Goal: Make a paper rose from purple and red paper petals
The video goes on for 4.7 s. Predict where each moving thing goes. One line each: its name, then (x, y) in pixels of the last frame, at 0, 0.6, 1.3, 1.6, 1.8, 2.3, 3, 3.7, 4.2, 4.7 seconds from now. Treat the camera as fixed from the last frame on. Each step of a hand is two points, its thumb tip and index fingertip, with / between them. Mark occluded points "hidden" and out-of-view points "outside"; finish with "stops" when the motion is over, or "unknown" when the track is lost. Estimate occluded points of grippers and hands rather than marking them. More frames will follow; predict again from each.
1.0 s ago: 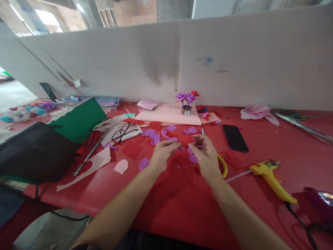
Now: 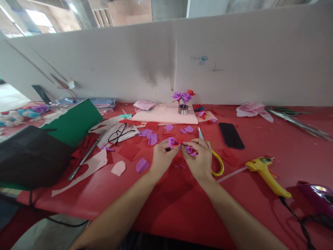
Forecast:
purple and red paper rose: (172, 142) (170, 141) (162, 135) (163, 135) (166, 136) (165, 135) (170, 138) (172, 137) (168, 145) (167, 145)
red paper petal: (181, 144) (181, 146) (183, 142) (180, 144) (181, 145) (181, 142) (185, 140) (184, 154) (170, 167) (165, 173)
left hand: (180, 145)/(178, 152) (181, 146)/(181, 149) (179, 142)/(178, 146) (180, 144)/(180, 148) (182, 145)/(181, 148) (181, 144)/(179, 148) (181, 144)/(181, 146) (185, 150)/(182, 151) (172, 165)/(171, 163) (164, 169)/(166, 169)
right hand: (183, 146)/(183, 145) (184, 146)/(183, 147) (190, 142)/(188, 143) (184, 145)/(182, 145) (184, 145)/(184, 147) (184, 144)/(185, 144) (183, 142)/(185, 140) (212, 162)/(210, 158) (258, 175)/(269, 167) unknown

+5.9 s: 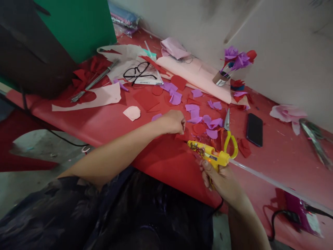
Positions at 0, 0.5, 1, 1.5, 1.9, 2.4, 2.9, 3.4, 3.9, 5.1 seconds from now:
purple and red paper rose: (194, 111) (194, 111) (193, 111) (193, 111) (194, 111) (194, 111) (195, 111) (196, 110) (196, 111) (216, 95)
red paper petal: (181, 138) (180, 138) (179, 137) (179, 137) (179, 137) (179, 138) (178, 137) (178, 137) (181, 137) (209, 122)
yellow hot glue gun: (211, 156) (217, 158) (204, 152) (203, 152) (206, 153) (206, 156) (217, 162) (220, 162) (208, 157) hidden
left hand: (181, 134)/(183, 134) (181, 134)/(183, 133) (181, 133)/(182, 133) (180, 134)/(182, 133) (181, 134)/(182, 133) (181, 134)/(182, 133) (181, 134)/(182, 133) (180, 133)/(181, 132) (181, 134)/(182, 133) (216, 118)/(213, 118)
right hand: (202, 161)/(201, 178) (204, 163)/(210, 187) (194, 156)/(200, 180) (194, 156)/(200, 180) (196, 158)/(202, 182) (197, 161)/(204, 188) (206, 165)/(206, 189) (209, 167)/(210, 190) (198, 160)/(201, 179) unknown

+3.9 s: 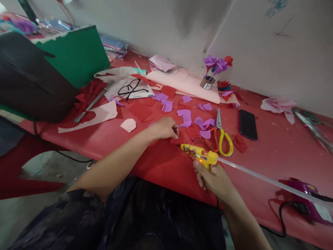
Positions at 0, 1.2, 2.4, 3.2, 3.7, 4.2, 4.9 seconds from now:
purple and red paper rose: (186, 115) (198, 100) (211, 112) (217, 116) (213, 113) (210, 116) (210, 119)
red paper petal: (176, 141) (196, 124) (226, 121) (227, 121) (225, 121) (223, 122) (221, 124)
yellow hot glue gun: (201, 156) hidden (273, 159) stops
left hand: (176, 138)/(176, 137) (202, 120)/(199, 120) (214, 118)/(204, 122) (215, 122)/(208, 121) (212, 123)/(203, 121) (210, 126)/(202, 122) (209, 127)/(204, 123)

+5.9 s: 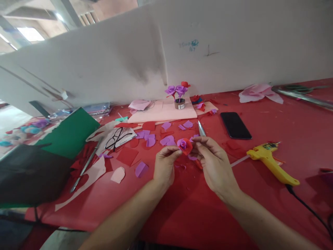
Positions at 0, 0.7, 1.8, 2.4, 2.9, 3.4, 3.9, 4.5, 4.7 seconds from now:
purple and red paper rose: (183, 144) (184, 145) (183, 145) (184, 146) (185, 150) (184, 152) (185, 149) (180, 147) (180, 148)
red paper petal: (188, 147) (189, 146) (189, 145) (190, 145) (192, 152) (191, 154) hidden hidden hidden
left hand: (183, 152)/(177, 150) (182, 151)/(177, 149) (182, 152)/(177, 150) (182, 152)/(177, 150) (184, 154)/(181, 151) (185, 154)/(181, 152) (182, 150)/(178, 149) (185, 155)/(183, 153) (185, 156)/(184, 153)
right hand: (195, 143)/(193, 141) (181, 151)/(181, 142) (182, 153)/(183, 149) (186, 154)/(187, 146) (182, 157)/(181, 152) (184, 162)/(184, 148) (203, 141)/(197, 135) (182, 157)/(182, 151) (182, 157)/(183, 150)

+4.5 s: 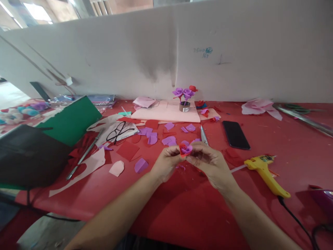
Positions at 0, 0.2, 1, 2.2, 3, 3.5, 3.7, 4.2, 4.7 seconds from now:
left hand: (189, 157)/(186, 154) (189, 158)/(188, 155) (192, 157)/(190, 157) (191, 158)/(190, 159) (190, 155)/(188, 157) (190, 155)/(188, 156) (190, 157)/(188, 157) (190, 155)/(190, 156) (173, 142)/(175, 139)
right hand: (187, 158)/(188, 152) (187, 158)/(189, 152) (187, 159)/(191, 154) (186, 159)/(190, 157) (187, 154)/(191, 152) (190, 155)/(188, 154) (188, 156)/(191, 153) (189, 156)/(186, 156) (194, 150)/(194, 150)

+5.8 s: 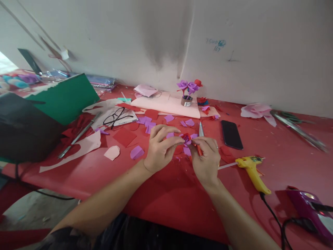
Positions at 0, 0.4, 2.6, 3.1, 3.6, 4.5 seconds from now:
purple and red paper rose: (186, 139) (186, 139) (195, 135) (190, 140) stops

